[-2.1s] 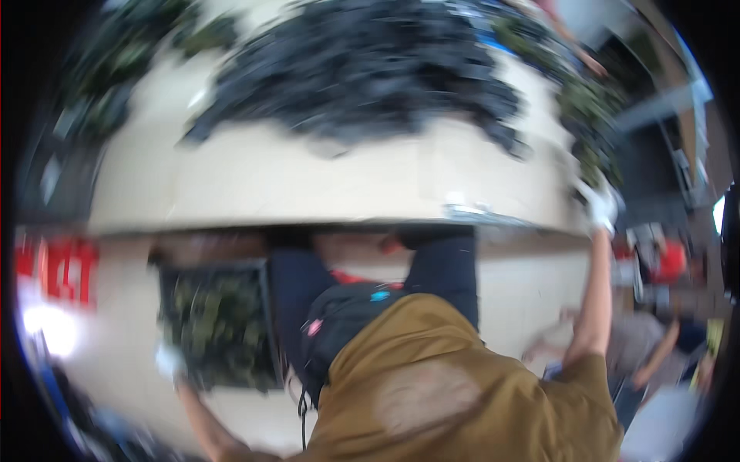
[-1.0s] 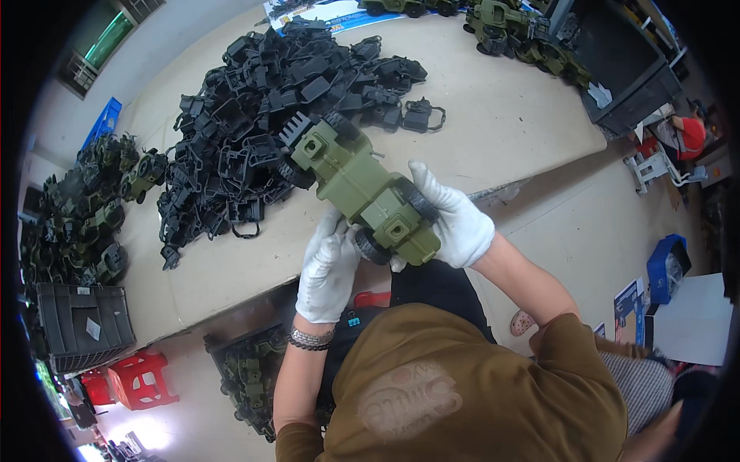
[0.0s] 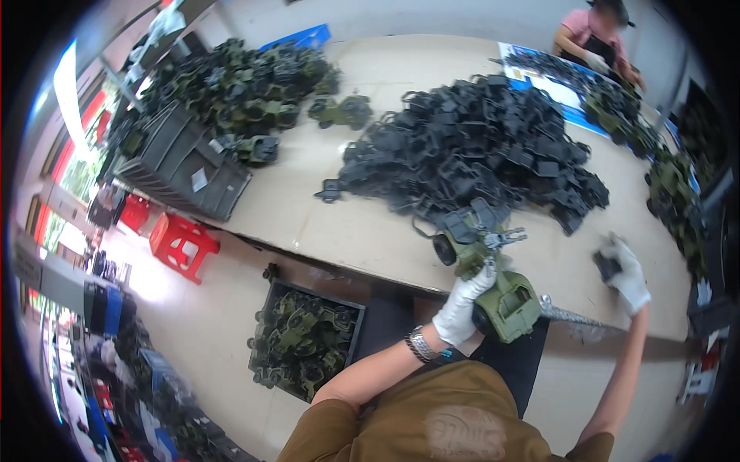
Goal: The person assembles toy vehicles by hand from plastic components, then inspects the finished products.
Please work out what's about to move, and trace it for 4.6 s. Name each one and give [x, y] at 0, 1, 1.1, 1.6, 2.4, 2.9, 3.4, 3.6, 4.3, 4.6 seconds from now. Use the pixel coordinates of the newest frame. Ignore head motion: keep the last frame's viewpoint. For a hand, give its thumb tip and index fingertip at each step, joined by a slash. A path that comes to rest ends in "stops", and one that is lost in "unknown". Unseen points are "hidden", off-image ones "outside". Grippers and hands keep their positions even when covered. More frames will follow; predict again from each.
green toy jeep: [488, 271] [473, 268] [475, 270] [486, 265] [493, 267] [466, 252] [463, 257] [465, 263] [523, 265] [467, 263]
black plastic seat frame: [607, 264] [613, 271] [607, 263] [525, 305] [528, 308] [530, 309] [532, 314] [536, 319] [516, 312] [507, 308]
left hand: [488, 267]/[504, 259] [473, 265]/[486, 250] [476, 265]/[487, 248] [505, 284]/[504, 262] [506, 283]/[502, 243] [493, 279]/[484, 253] [492, 286]/[482, 261] [494, 293]/[485, 267] [523, 279]/[520, 253] [471, 249]/[493, 235]
right hand: [609, 271]/[610, 252] [600, 268]/[618, 240] [593, 266]/[616, 243] [504, 328]/[529, 273] [502, 338]/[532, 272] [507, 342]/[530, 281] [503, 350]/[532, 282] [503, 352]/[543, 288] [524, 337]/[548, 279] [493, 344]/[546, 263]

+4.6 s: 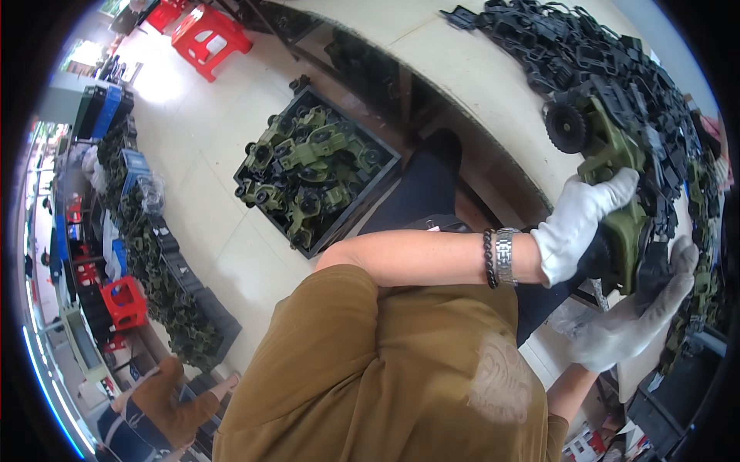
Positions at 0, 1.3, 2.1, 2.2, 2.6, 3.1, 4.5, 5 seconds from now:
green toy jeep: hidden [715, 272] [701, 295] [697, 300] [692, 304] [674, 253] [580, 177] [622, 195]
black plastic seat frame: hidden hidden hidden hidden hidden hidden [646, 275] [622, 251]
left hand: [631, 184]/[641, 188] [264, 146]/[255, 143] [295, 60]/[280, 52] [354, 30]/[336, 17] [603, 215]/[611, 194] [638, 202]/[635, 223] [523, 172]/[540, 122] [580, 214]/[587, 180]
right hand: [620, 297]/[687, 259] [669, 277]/[683, 283] [677, 285]/[684, 300] [673, 291]/[679, 302] [672, 333]/[675, 320] [614, 299]/[634, 294] [634, 279]/[654, 278] [601, 250]/[635, 228]

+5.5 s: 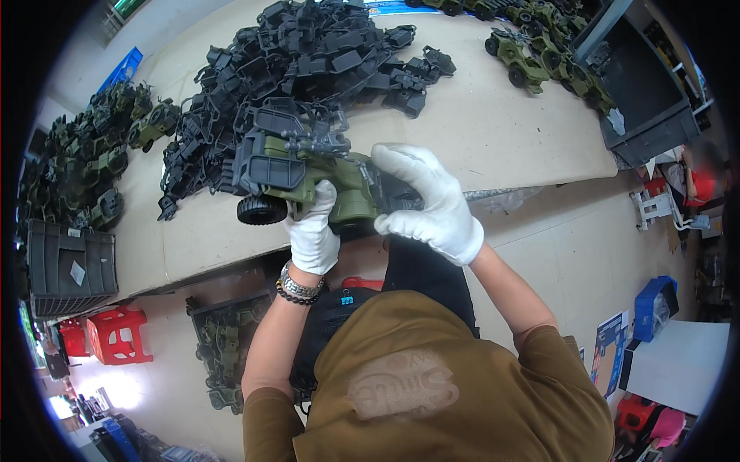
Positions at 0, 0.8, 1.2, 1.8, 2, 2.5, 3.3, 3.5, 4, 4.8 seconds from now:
green toy jeep: [303, 176] [284, 201] [275, 215] [247, 306] [236, 319] [217, 375] [219, 380] [219, 380] hidden hidden
black plastic seat frame: [395, 194] [379, 220] [358, 238] [249, 269] [252, 277] hidden hidden hidden hidden hidden
gray crate filled with toy jeeps: [222, 350] [222, 350] [222, 350] [222, 350] [222, 350] [222, 350] [222, 350] [244, 351] [260, 347] [245, 350]
left hand: [333, 200]/[313, 166] [327, 237]/[309, 206] [319, 232]/[307, 210] [234, 287]/[250, 260] [215, 313]/[227, 294] [224, 357]/[219, 379] [243, 373]/[236, 382] [302, 360]/[311, 367] [310, 353]/[327, 347] [291, 362]/[288, 351]
right hand: [383, 229]/[384, 154] [366, 260]/[359, 174] [350, 272]/[329, 191] [245, 332]/[224, 261] [258, 360]/[215, 286] [307, 259]/[295, 223] [406, 176]/[399, 150] [406, 179]/[404, 158] [401, 185]/[394, 170] [418, 166]/[407, 158]

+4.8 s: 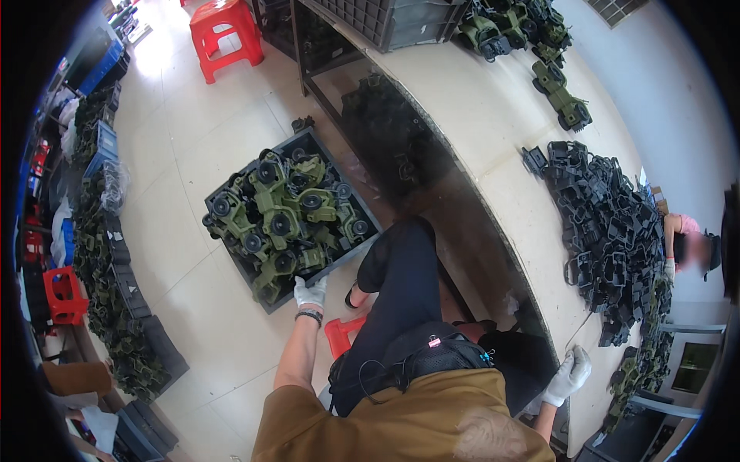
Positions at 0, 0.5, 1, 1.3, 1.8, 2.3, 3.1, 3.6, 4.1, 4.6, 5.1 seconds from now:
gray crate filled with toy jeeps: [291, 217] [282, 179] [277, 125] [258, 122] hidden hidden hidden hidden hidden hidden hidden
green toy jeep: hidden hidden hidden hidden hidden [633, 383] [633, 383] [633, 383] [633, 383] [613, 393] [606, 389]
green toy jeep: hidden hidden hidden hidden hidden [625, 400] [625, 400] [625, 400] [625, 400] [611, 405] [613, 414]
left hand: [297, 273]/[307, 265] [284, 225]/[294, 220] [272, 154]/[287, 153] [255, 144]/[266, 157] [316, 254]/[315, 261] [345, 216]/[333, 212] [596, 387]/[592, 383] [604, 386]/[611, 369] [606, 383]/[624, 345] [593, 384]/[613, 349] [591, 391]/[611, 355]
right hand: [572, 357]/[578, 351] [577, 359]/[580, 354] [575, 371]/[578, 368] [570, 360]/[574, 357] [566, 348]/[571, 348] [562, 352]/[567, 353] [606, 421]/[605, 415] [661, 383]/[654, 388] [657, 360]/[651, 362] [643, 360]/[644, 352] [619, 408]/[611, 410]

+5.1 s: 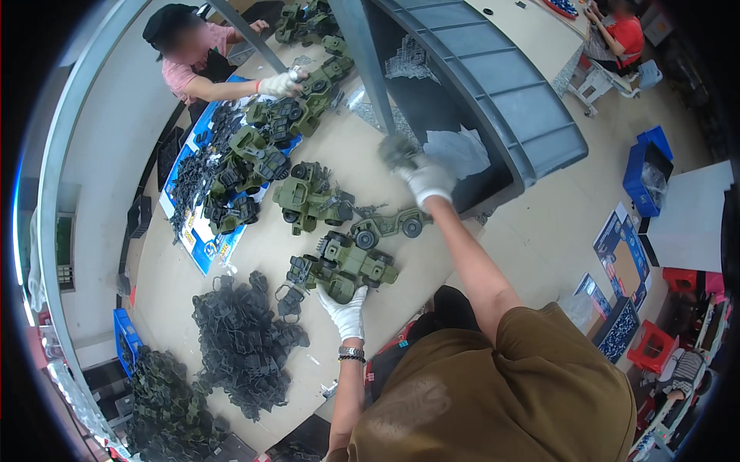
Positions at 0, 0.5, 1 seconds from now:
green toy jeep: [321, 278] [322, 283] [335, 290]
green toy jeep: [401, 156] [387, 207] [387, 207]
large empty gray crate: [480, 98] [480, 98] [495, 100]
left hand: [364, 288]/[318, 281] [354, 300]/[314, 293] [419, 287]/[389, 270]
right hand: [398, 168]/[408, 166] [460, 197]/[488, 157] [558, 127]/[565, 104]

